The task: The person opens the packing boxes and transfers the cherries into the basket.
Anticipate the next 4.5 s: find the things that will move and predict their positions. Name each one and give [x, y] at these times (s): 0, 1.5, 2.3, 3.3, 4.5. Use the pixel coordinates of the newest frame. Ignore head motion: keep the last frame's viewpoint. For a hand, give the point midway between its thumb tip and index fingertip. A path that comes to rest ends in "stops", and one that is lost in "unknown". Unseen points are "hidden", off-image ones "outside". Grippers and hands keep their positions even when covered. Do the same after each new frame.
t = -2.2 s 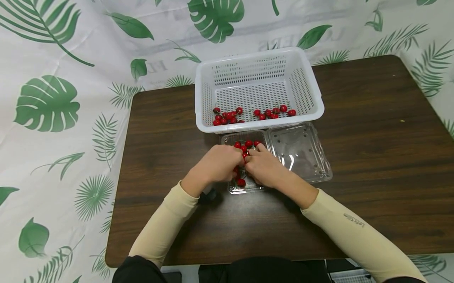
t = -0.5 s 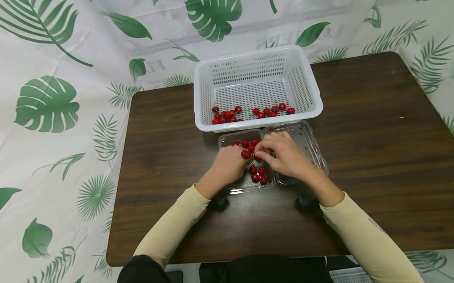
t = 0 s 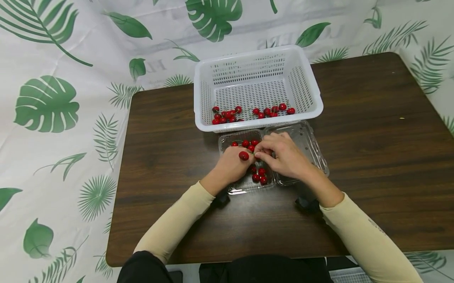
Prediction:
small bunch of red cherries: [248, 156] [266, 127] [278, 102] hidden hidden
red cherry: hidden [242, 153] [238, 149] [231, 139] [221, 101]
left hand: [254, 160] [246, 159] [243, 155] [236, 144] [222, 103]
right hand: [258, 156] [272, 127] [288, 102] [289, 110] [249, 166]

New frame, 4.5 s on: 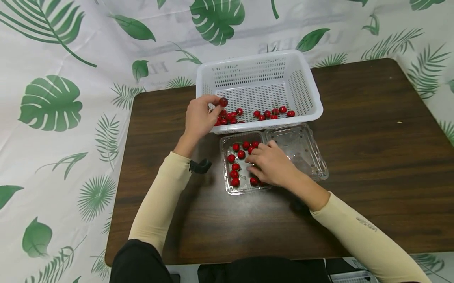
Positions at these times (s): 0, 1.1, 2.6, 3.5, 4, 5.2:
left hand: [224, 104] [234, 163] [228, 164] stops
right hand: [249, 166] [245, 167] [242, 164] [239, 172] [238, 172] [243, 164]

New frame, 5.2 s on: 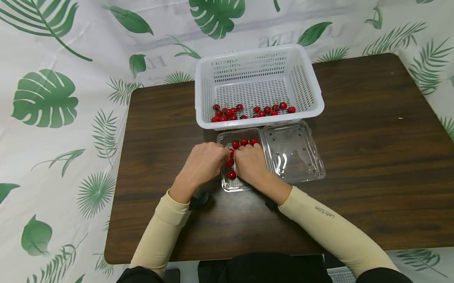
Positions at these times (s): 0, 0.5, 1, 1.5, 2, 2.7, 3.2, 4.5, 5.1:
small bunch of red cherries: hidden [250, 140] [261, 140] [262, 144] [264, 142] [280, 103] [276, 98] hidden hidden
red cherry: hidden hidden [260, 169] [260, 169] [260, 169] [260, 169] [260, 169] [248, 170] [248, 167]
left hand: [226, 161] [228, 162] [249, 167] [251, 169] [247, 170] [246, 169] [244, 168] [242, 164] [241, 162]
right hand: [244, 161] [258, 148] [267, 149] [269, 153] [272, 151] [287, 113] [284, 106] [259, 167] [258, 169]

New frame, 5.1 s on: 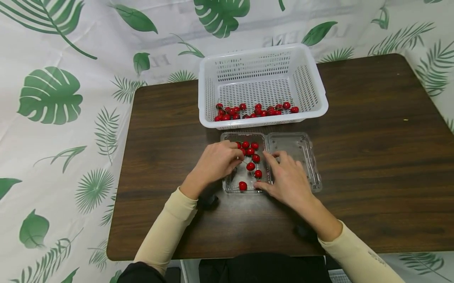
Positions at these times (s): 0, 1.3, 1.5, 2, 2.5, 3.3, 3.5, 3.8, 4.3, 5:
clear plastic clamshell box: [270, 163] [270, 159] [272, 158] [273, 157] [273, 157] [278, 154] stops
red cherry: [250, 167] [253, 150] [251, 136] [244, 104] hidden hidden hidden hidden hidden hidden
red cherry: [256, 159] [256, 159] [256, 159] [256, 159] [256, 159] [256, 159] [256, 159] [256, 159] [255, 154] [254, 150]
left hand: [244, 161] [244, 149] [242, 133] [235, 102] [236, 109] [231, 163] stops
right hand: [261, 168] [259, 169] [261, 168] [262, 167] [262, 167] [266, 165] [267, 164] [269, 156] [261, 156] [266, 155]

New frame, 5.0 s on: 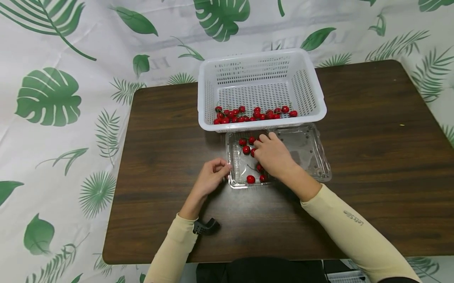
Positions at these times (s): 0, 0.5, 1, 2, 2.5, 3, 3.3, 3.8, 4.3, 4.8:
red cherry: [253, 153] [252, 155] [251, 158] [271, 115] hidden hidden hidden hidden hidden hidden
red cherry: [256, 151] [256, 151] [256, 151] [256, 151] [256, 151] [256, 151] [253, 157] [252, 162] [248, 163] [250, 150]
right hand: [265, 158] [262, 157] [256, 152] [281, 107] [261, 135] [265, 158] [263, 159] [264, 159] [259, 161] [259, 148]

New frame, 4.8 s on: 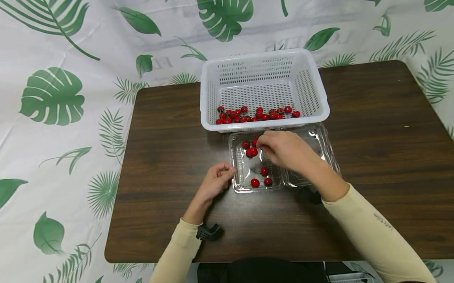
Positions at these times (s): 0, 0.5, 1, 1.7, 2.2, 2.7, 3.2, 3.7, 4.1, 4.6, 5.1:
red cherry: [253, 152] [266, 121] [274, 116] hidden hidden hidden hidden hidden hidden hidden hidden
red cherry: [264, 171] [264, 171] [264, 171] [264, 171] hidden hidden hidden hidden hidden [278, 117] hidden
right hand: [262, 148] [276, 117] [282, 113] [260, 159] [262, 174] [262, 171] [257, 170] [257, 161] [262, 140] [270, 116] [273, 108]

